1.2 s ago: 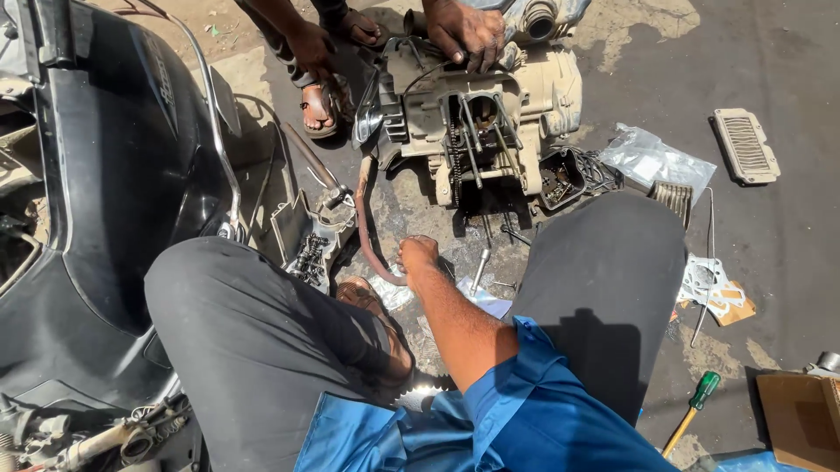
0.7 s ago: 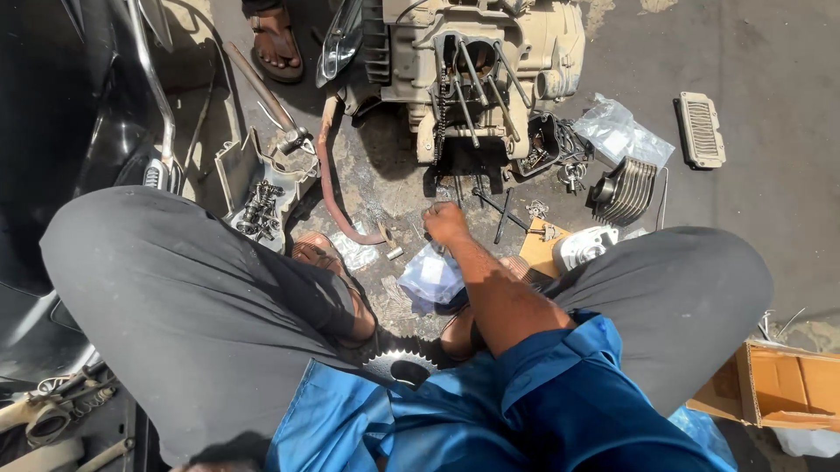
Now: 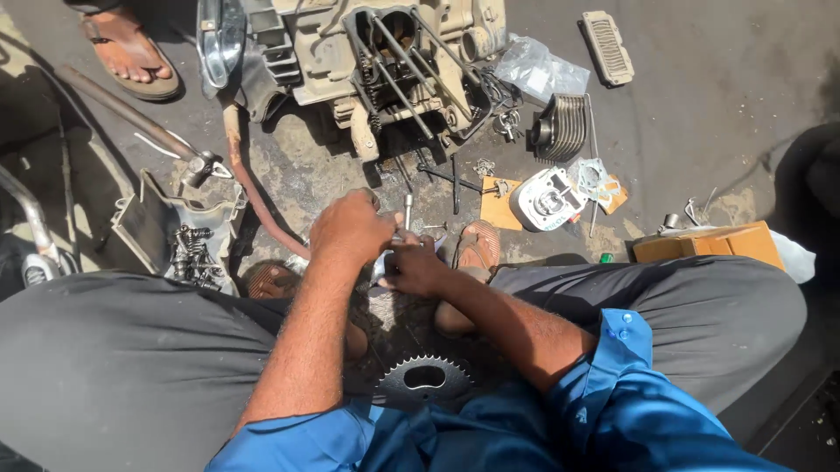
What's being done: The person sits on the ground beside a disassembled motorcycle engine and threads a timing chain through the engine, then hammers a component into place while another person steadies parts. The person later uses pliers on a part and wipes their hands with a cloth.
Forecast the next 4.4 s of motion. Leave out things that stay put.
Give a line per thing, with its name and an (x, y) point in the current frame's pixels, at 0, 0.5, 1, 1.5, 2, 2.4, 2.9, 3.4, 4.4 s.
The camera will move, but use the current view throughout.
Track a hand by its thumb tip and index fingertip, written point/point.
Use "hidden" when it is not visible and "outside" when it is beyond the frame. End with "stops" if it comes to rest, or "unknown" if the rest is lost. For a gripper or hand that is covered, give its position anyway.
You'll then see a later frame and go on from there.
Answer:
dark blue cloth: (390, 265) (388, 246) (384, 217) (368, 194) (405, 255) (414, 284) (436, 274) (242, 123) (175, 131)
small metal tray of bolts and parts: (469, 110) (469, 110) (469, 110) (469, 110) (469, 110) (478, 126) (486, 141) (402, 194) (355, 231)
left hand: (397, 218)/(369, 209) (351, 198)/(353, 190) (375, 197)/(380, 199) (394, 211)/(376, 193) (417, 262)/(417, 273) (429, 286)/(426, 298) (453, 276)/(439, 282) (281, 136)/(247, 161) (185, 147)/(176, 115)
right hand: (385, 281)/(386, 267) (417, 198)/(361, 203) (413, 204)/(363, 214) (451, 210)/(376, 224) (461, 165)/(462, 169) (458, 157)/(457, 158) (470, 180)/(470, 181) (412, 217)/(420, 223) (372, 250)/(376, 248)

